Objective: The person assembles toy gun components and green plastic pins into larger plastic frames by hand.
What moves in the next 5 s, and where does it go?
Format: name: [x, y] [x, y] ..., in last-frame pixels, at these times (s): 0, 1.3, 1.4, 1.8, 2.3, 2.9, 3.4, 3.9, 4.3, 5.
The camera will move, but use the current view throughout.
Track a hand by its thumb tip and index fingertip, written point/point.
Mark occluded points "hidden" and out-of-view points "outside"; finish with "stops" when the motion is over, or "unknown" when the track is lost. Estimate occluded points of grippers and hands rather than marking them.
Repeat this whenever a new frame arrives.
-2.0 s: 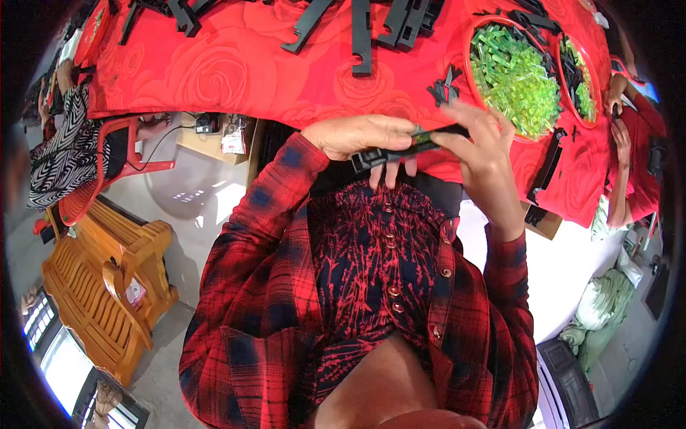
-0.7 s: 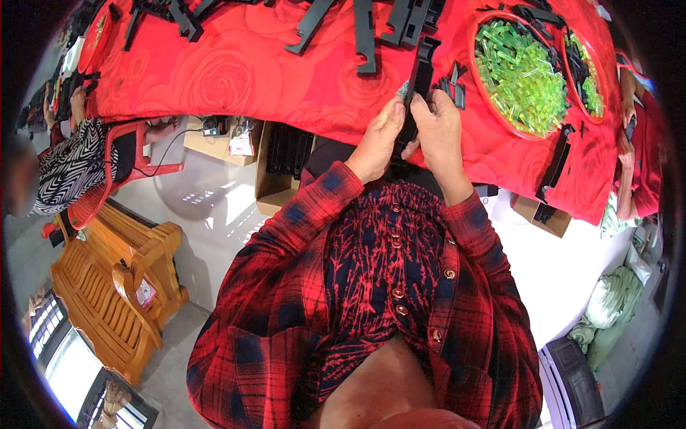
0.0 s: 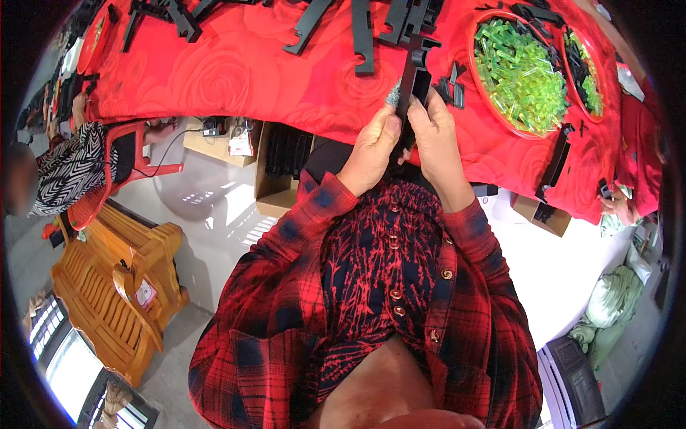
long black plastic frame: [411, 97] [407, 99] [409, 99] [416, 100] [418, 100] [409, 99] [398, 101] [396, 99] [401, 96] [404, 96]
left hand: [390, 117]/[405, 104] [385, 96]/[420, 103] [389, 95]/[425, 102] [417, 112]/[407, 95] [402, 85]/[424, 88] [378, 61]/[416, 76] [372, 64]/[413, 67] [369, 64]/[414, 75] [365, 64]/[407, 66] [371, 67]/[409, 67]
right hand: [410, 97]/[405, 102] [408, 118]/[411, 92] [411, 118]/[413, 91] [414, 123]/[412, 100] [418, 117]/[420, 113] [413, 118]/[416, 106] [393, 140]/[403, 104] [393, 141]/[394, 100] [401, 140]/[399, 102] [411, 139]/[404, 94]

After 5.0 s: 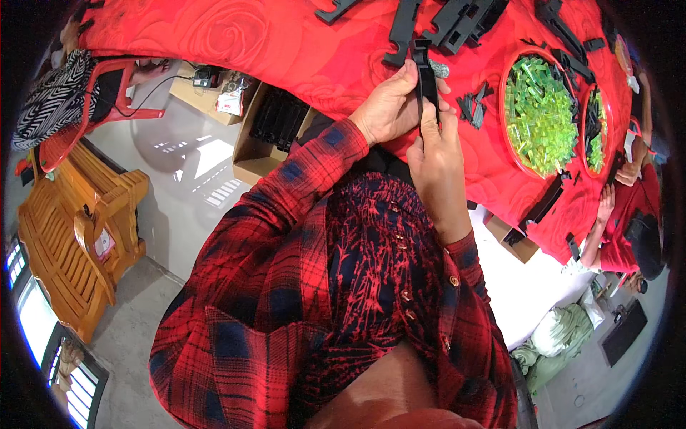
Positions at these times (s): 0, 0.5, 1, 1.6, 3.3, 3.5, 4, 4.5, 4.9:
long black plastic frame: [428, 99] [429, 103] [431, 103] [426, 111] [419, 108] [419, 111] [425, 134] [403, 202] [387, 150]
left hand: [402, 59]/[440, 72] [402, 52]/[444, 67] [398, 53]/[441, 82] [421, 62]/[447, 88] [392, 54]/[438, 76] [402, 60]/[440, 89] [360, 76]/[439, 98] [401, 188]/[398, 206] [370, 141]/[393, 159]
right hand: [422, 144]/[430, 97] [420, 149]/[430, 115] [427, 152]/[431, 130] [444, 129]/[456, 101] [414, 146]/[427, 108] [413, 147]/[429, 107] [445, 181]/[444, 140] [426, 225]/[404, 202] [478, 125]/[483, 111]

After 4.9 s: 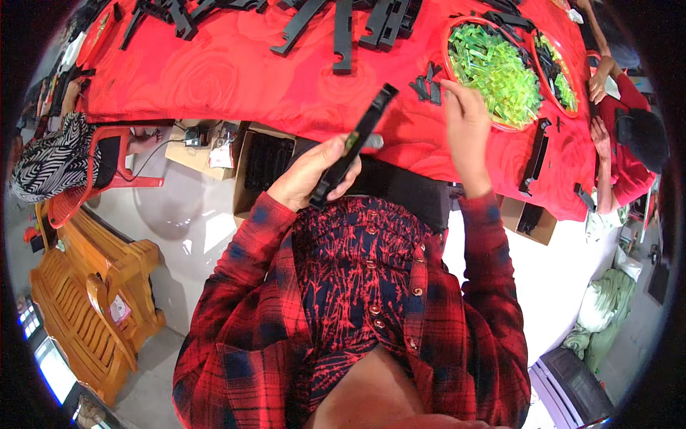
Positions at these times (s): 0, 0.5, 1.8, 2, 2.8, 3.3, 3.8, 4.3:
long black plastic frame: [355, 144] [368, 135] [429, 37] [424, 40] [423, 64] [418, 69] stops
left hand: [335, 135]/[366, 154] [357, 130]/[382, 137] [438, 57]/[417, 40] [435, 58]/[412, 41] [438, 82]/[419, 68] [436, 86]/[417, 76] stops
right hand: [435, 100]/[435, 87] [407, 78]/[418, 60] [524, 148]/[523, 153] [528, 142]/[524, 148] [497, 43]/[505, 36] [490, 51]/[501, 32] [483, 45]/[495, 36] [490, 42]/[494, 32]

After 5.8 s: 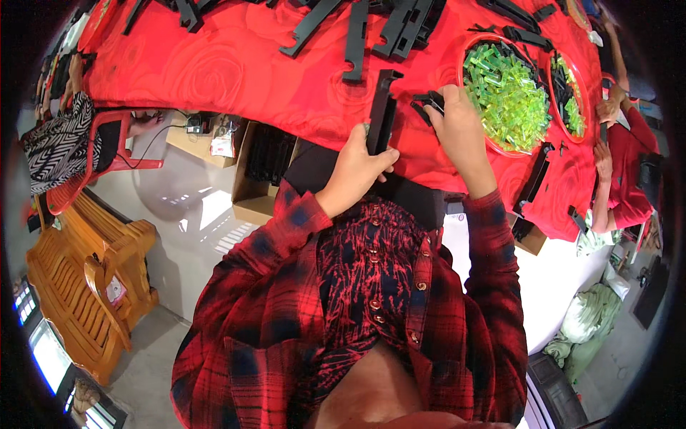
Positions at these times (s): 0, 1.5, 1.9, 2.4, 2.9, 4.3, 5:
long black plastic frame: [379, 127] [371, 158] [377, 164] [378, 162] [373, 158] [362, 156] [389, 185]
small black plastic strip: hidden [447, 138] [444, 131] [445, 131] [438, 149] [392, 183] [408, 185]
left hand: [395, 151]/[383, 137] [388, 180]/[380, 167] [394, 187]/[385, 172] [395, 185]/[386, 172] [395, 182]/[388, 164] [384, 173]/[382, 159] [376, 161]/[404, 176]
right hand: [429, 108]/[443, 96] [474, 144]/[478, 135] [446, 139]/[454, 134] [445, 135]/[452, 137] [446, 154]/[437, 151] [395, 183]/[399, 176] [419, 181]/[412, 174]

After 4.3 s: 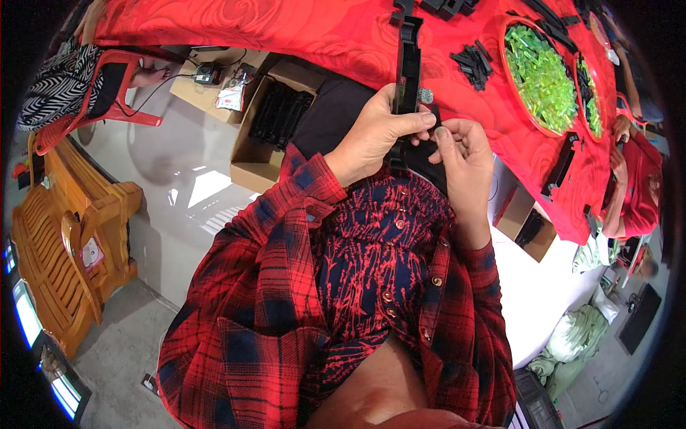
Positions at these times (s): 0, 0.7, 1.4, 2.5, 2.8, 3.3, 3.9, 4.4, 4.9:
long black plastic frame: [405, 94] [433, 130] [438, 127] [434, 135] [431, 137] [443, 130] stops
small black plastic strip: [434, 132] [464, 122] [456, 115] hidden hidden hidden hidden hidden hidden
left hand: [431, 114]/[425, 102] [417, 107]/[444, 130] [424, 116]/[444, 120] [425, 117]/[444, 121] [426, 114]/[443, 129] [440, 137]/[440, 144] [436, 139]/[441, 139] [437, 134]/[444, 133] [442, 131]/[442, 138]
right hand: [437, 131]/[440, 128] [474, 121]/[467, 112] [462, 112]/[462, 106] [451, 111]/[455, 109] [451, 114]/[454, 114] [453, 120]/[455, 122] [474, 121]/[484, 109] [445, 135]/[466, 107] [439, 143]/[465, 116]

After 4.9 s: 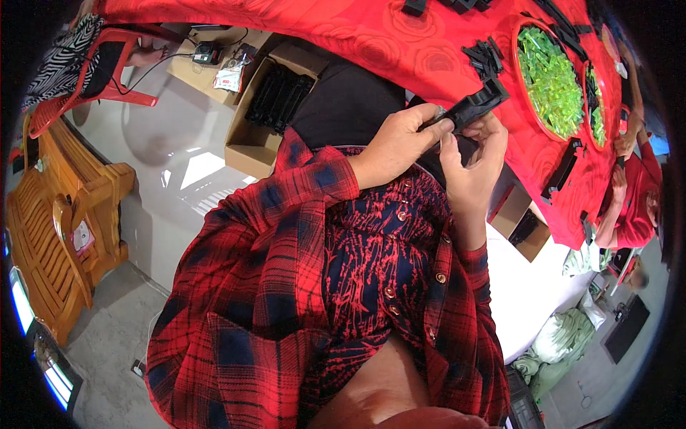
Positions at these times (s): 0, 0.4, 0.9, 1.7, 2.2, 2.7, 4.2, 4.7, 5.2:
long black plastic frame: [452, 120] [456, 130] [455, 132] [455, 142] [453, 142] [453, 149] [442, 81] [445, 90] [459, 92]
left hand: [450, 125]/[448, 132] [450, 135]/[445, 138] [449, 135]/[443, 138] [449, 146]/[452, 147] [450, 141]/[456, 144] [453, 151]/[445, 153] [424, 62]/[440, 58] [448, 78]/[455, 70] [455, 97]/[456, 93]
right hand: [445, 136]/[474, 111] [444, 149]/[481, 125] [439, 149]/[475, 127] [507, 131]/[511, 117] [502, 130]/[502, 116] [494, 144]/[503, 128] [455, 136]/[485, 134] [419, 156]/[451, 129] [486, 133]/[492, 111]

